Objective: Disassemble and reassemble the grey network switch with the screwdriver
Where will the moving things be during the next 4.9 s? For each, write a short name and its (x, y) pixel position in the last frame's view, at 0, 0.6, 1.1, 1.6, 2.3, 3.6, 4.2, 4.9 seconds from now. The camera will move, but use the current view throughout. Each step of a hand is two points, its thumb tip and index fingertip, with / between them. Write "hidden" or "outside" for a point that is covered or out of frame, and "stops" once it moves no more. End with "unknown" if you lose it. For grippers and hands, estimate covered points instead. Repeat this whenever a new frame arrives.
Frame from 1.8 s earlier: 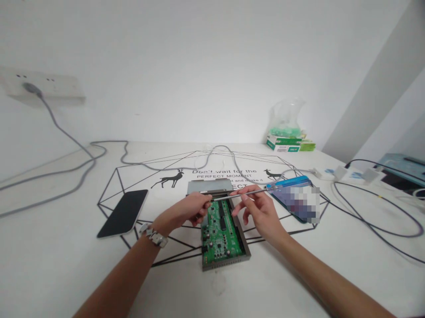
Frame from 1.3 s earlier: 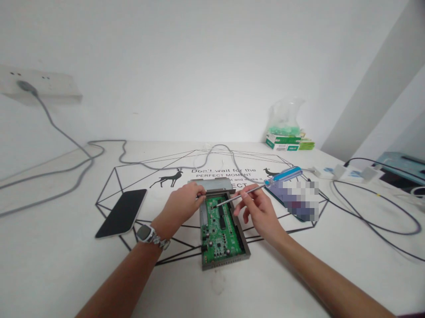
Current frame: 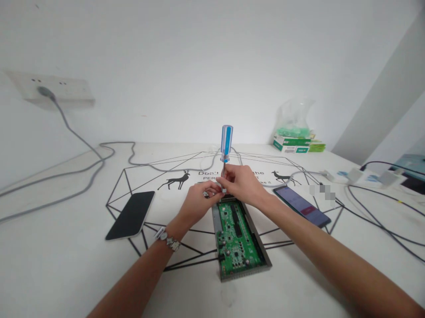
right hand: (220, 178)/(225, 183) (219, 181)/(226, 185) (219, 177)/(221, 179) (220, 177)/(217, 178) (218, 180)/(223, 182) (217, 179)/(217, 177) (218, 178)/(222, 180) (218, 178)/(219, 181)

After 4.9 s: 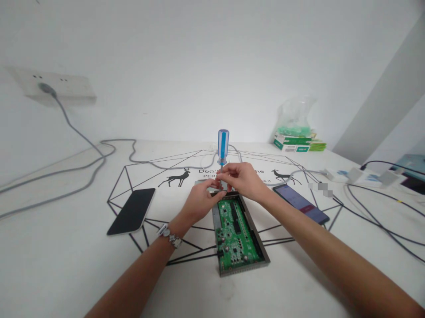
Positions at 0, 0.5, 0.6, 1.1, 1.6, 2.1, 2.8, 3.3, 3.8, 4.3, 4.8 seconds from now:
blue-handled screwdriver: (222, 163) (223, 162) (224, 163) (224, 162) (224, 164) (224, 163) (225, 162) (224, 162) (223, 161) (220, 162) (233, 163)
left hand: (226, 192)/(222, 190) (225, 191)/(222, 194) (224, 191)/(224, 194) (225, 192)/(222, 191) (224, 190)/(224, 194) (225, 190)/(227, 193) (223, 189)/(228, 193) (222, 190)/(228, 194) (222, 191)/(228, 193) (221, 190)/(224, 191) (214, 197)/(219, 196)
right hand: (218, 176)/(219, 179) (217, 176)/(218, 175) (218, 175)/(215, 173) (219, 176)/(224, 179) (219, 176)/(219, 180) (219, 169)/(221, 168) (219, 164)/(233, 169) (222, 166)/(232, 169) (219, 163)/(230, 168) (217, 165)/(223, 165) (229, 163)/(232, 162)

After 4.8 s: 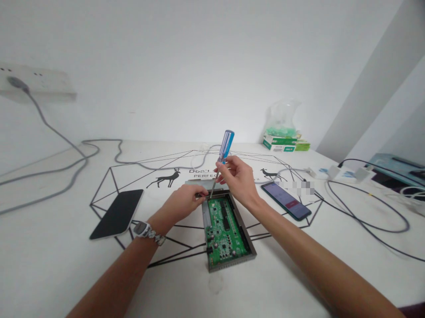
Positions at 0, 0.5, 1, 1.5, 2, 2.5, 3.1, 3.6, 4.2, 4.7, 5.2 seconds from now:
blue-handled screwdriver: (221, 163) (238, 169) (242, 172) (250, 177) (252, 179) (254, 181) (255, 183) (256, 182) (256, 181) (254, 179) (258, 179)
small metal screw: hidden hidden hidden hidden hidden hidden (207, 209) (206, 206) (208, 208) (208, 205) (211, 201)
left hand: (204, 198)/(208, 196) (201, 197)/(206, 197) (199, 197)/(199, 196) (194, 201)/(190, 203) (206, 203)/(200, 208) (209, 208)/(203, 214) (208, 209)/(203, 214) (207, 207)/(204, 208) (209, 212)/(206, 213) (209, 211)/(204, 213) (211, 205)/(208, 208)
right hand: (217, 163)/(220, 162) (239, 167)/(238, 172) (245, 170)/(242, 176) (253, 175)/(250, 181) (252, 177)/(250, 184) (246, 181)/(248, 183) (249, 180)/(251, 182) (250, 179)/(252, 181) (249, 179)/(251, 180) (238, 185)/(241, 179) (236, 185)/(232, 186)

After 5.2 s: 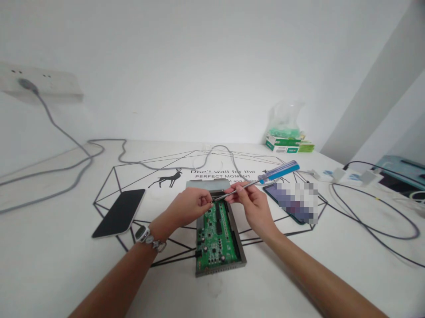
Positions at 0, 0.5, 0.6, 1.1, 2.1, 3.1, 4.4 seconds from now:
blue-handled screwdriver: (260, 180) (239, 151) (236, 151) (227, 161) stops
left hand: (212, 206)/(209, 208) (230, 196)/(226, 194) (232, 193)/(227, 193) (224, 196)/(220, 201) (224, 198)/(217, 204) (227, 192)/(225, 193) (228, 191)/(230, 194)
right hand: (237, 186)/(233, 187) (230, 164)/(231, 174) (227, 163)/(229, 172) (219, 165)/(222, 175) (223, 174)/(218, 176) (219, 179)/(224, 180) (222, 175)/(217, 170)

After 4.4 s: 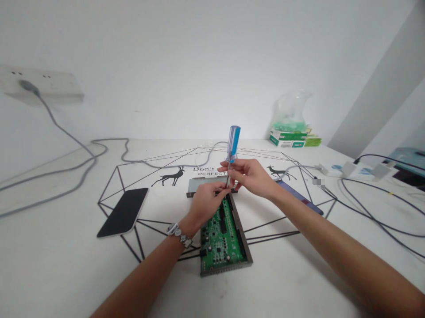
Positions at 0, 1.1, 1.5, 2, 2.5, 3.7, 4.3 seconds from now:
blue-handled screwdriver: (231, 161) (235, 161) (231, 161) (231, 161) (231, 161) (232, 161) (240, 160)
left hand: (231, 189)/(234, 192) (231, 189)/(236, 190) (230, 190)/(231, 188) (231, 189)/(231, 191) (230, 189)/(234, 191) (228, 190)/(229, 192) (214, 195)/(213, 196)
right hand: (225, 172)/(219, 168) (230, 172)/(224, 169) (225, 173)/(226, 177) (225, 173)/(225, 175) (222, 172)/(229, 173) (228, 163)/(238, 167) (236, 161)/(241, 163)

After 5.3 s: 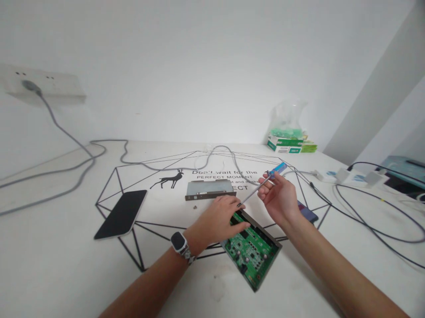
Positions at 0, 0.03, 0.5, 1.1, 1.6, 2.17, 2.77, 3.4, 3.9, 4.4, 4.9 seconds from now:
blue-handled screwdriver: (265, 180) (265, 180) (267, 179) (263, 181) (257, 182) (251, 188) (255, 185) (257, 181) (259, 181) stops
open grey network switch with green circuit board: (248, 247) (248, 247) (236, 247) (227, 243) (227, 239) stops
small metal screw: (195, 208) (195, 208) hidden hidden hidden hidden (205, 202) (212, 204) (214, 205) stops
left hand: (249, 226)/(245, 210) (252, 230)/(247, 212) (237, 220)/(229, 211) (215, 212)/(218, 206) (195, 202)/(195, 205) (195, 202)/(195, 206) (205, 203)/(201, 209) (209, 205)/(208, 208) (212, 213)/(211, 209) (212, 211)/(212, 211) (212, 208)/(211, 209)
right hand: (271, 172)/(267, 176) (271, 172)/(267, 176) (274, 170)/(269, 177) (269, 172)/(263, 179) (259, 176)/(258, 184) (254, 183)/(251, 189) (256, 179)/(254, 186) (257, 180)/(256, 182) (261, 178)/(258, 179) (262, 178)/(259, 180) (254, 182)/(254, 181)

